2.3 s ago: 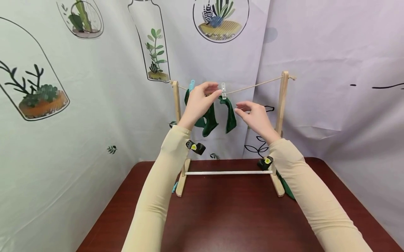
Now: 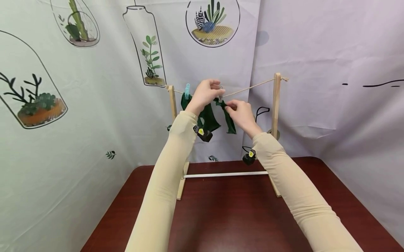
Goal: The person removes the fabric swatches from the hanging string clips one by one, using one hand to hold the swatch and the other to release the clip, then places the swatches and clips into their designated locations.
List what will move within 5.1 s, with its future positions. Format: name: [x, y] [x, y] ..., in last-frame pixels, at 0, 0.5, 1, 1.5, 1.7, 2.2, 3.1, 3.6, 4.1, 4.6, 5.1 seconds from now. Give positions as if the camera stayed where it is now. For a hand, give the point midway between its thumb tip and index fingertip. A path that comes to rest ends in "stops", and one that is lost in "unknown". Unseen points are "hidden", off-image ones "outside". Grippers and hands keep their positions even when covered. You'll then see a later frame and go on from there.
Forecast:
green fabric swatch: [228, 117] [228, 117] [229, 116] [229, 117] [231, 118] [235, 119] [269, 114] [304, 113] [326, 134] [333, 151] [335, 166]
white clothespin: [220, 94] [221, 94] [221, 94] [222, 93] [220, 90] [218, 85] [170, 88] [141, 107] [134, 134] [135, 158] [137, 173]
left hand: [220, 84] [222, 86] [222, 85] [222, 81] [221, 77] [217, 72] [164, 77] [133, 95] [128, 125] [130, 151] [133, 171]
right hand: [223, 105] [223, 104] [224, 103] [225, 103] [226, 104] [230, 105] [269, 97] [307, 100] [331, 123] [338, 141] [339, 158]

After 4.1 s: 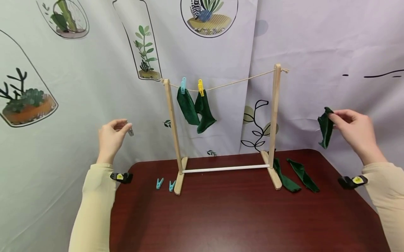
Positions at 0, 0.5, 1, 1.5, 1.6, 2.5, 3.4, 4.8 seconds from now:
green fabric swatch: [326, 127] [332, 143] [333, 158] [328, 168] [326, 169] [323, 172] [320, 176] hidden
white clothespin: [130, 130] [132, 155] [134, 170] [140, 182] [141, 184] [145, 184] stops
left hand: [123, 122] [126, 148] [131, 168] [136, 179] [137, 181] [141, 183] stops
right hand: [331, 115] [337, 134] [337, 151] [333, 159] [331, 160] [324, 161] [317, 166] unknown

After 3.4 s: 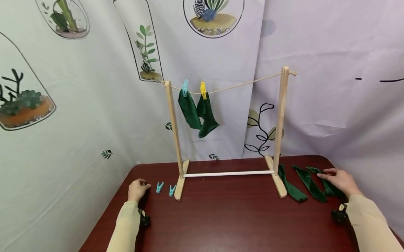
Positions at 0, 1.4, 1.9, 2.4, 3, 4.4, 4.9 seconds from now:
left hand: [142, 186] [142, 184] [142, 184] [139, 176] [144, 156] [172, 113] [187, 100]

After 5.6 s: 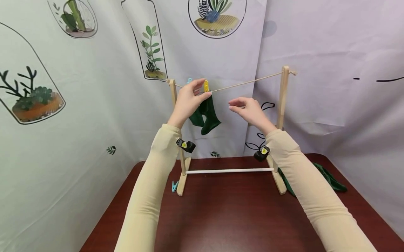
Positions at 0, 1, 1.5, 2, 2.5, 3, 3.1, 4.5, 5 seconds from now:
green fabric swatch: [209, 114] [209, 114] [209, 114] [210, 116] [211, 116] [215, 115] [217, 116] [291, 125] [322, 141]
yellow clothespin: [206, 87] [206, 89] [207, 89] [206, 90] [207, 90] [207, 88] [206, 86] [140, 107] [125, 129]
left hand: [206, 85] [205, 83] [205, 83] [205, 83] [206, 83] [205, 82] [204, 80] [135, 101] [120, 125]
right hand: [227, 105] [211, 106] [210, 107] [209, 107] [210, 107] [214, 107] [215, 107] [290, 112] [322, 130]

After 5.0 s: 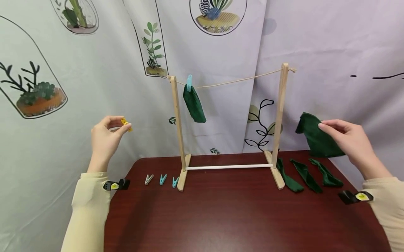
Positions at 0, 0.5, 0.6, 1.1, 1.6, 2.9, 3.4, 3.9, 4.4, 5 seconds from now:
green fabric swatch: [319, 137] [327, 162] [328, 165] [323, 188] [317, 206] [301, 214] [300, 213] [300, 213] [300, 213] [296, 217]
yellow clothespin: [127, 125] [128, 148] [129, 152] [139, 180] [146, 192] [168, 196] stops
left hand: [122, 121] [124, 147] [126, 152] [134, 176] [143, 188] [166, 193] [168, 194] [168, 194] [168, 194] [163, 191]
right hand: [320, 127] [327, 151] [326, 156] [322, 180] [320, 194] [295, 208] [295, 209] [294, 211] [294, 210] [297, 205]

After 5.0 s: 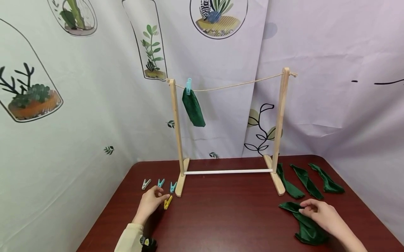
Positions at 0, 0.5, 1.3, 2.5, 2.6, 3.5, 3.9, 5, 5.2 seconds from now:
left hand: [161, 197] [162, 190] [164, 167] [171, 114] [173, 110] [185, 77] [189, 77] [188, 82] [188, 82]
right hand: [298, 211] [288, 199] [271, 172] [231, 119] [228, 116] [206, 104] [197, 100] [190, 101] [190, 101]

